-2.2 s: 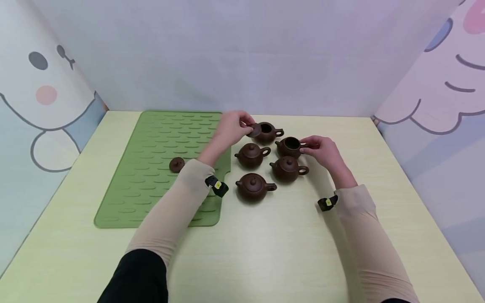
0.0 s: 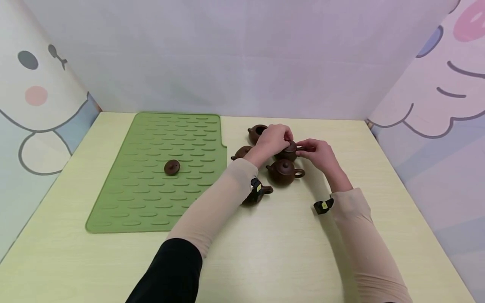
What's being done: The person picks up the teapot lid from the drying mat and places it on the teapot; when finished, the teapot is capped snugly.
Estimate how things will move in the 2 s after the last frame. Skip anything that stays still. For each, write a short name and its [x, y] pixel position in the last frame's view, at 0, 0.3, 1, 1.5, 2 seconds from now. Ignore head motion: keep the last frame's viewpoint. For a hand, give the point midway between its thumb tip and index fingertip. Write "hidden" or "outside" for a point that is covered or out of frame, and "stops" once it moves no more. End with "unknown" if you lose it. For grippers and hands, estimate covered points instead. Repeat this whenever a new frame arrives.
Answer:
left hand: [291, 141] [292, 137] [277, 131] [252, 130] [226, 135]
right hand: [298, 148] [299, 148] [299, 148] [302, 144] [297, 136]

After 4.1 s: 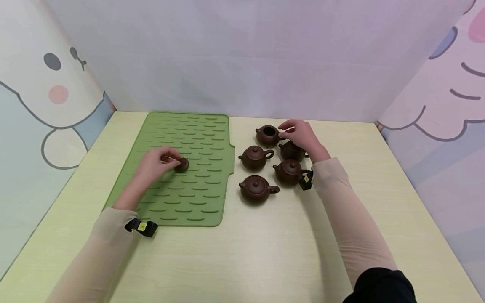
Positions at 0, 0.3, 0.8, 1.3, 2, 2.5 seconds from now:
brown clay teapot lid: [182, 165] [182, 165] [182, 164] [189, 143] [236, 125] [257, 123]
left hand: [177, 160] [177, 162] [177, 162] [184, 141] [235, 122] [256, 120]

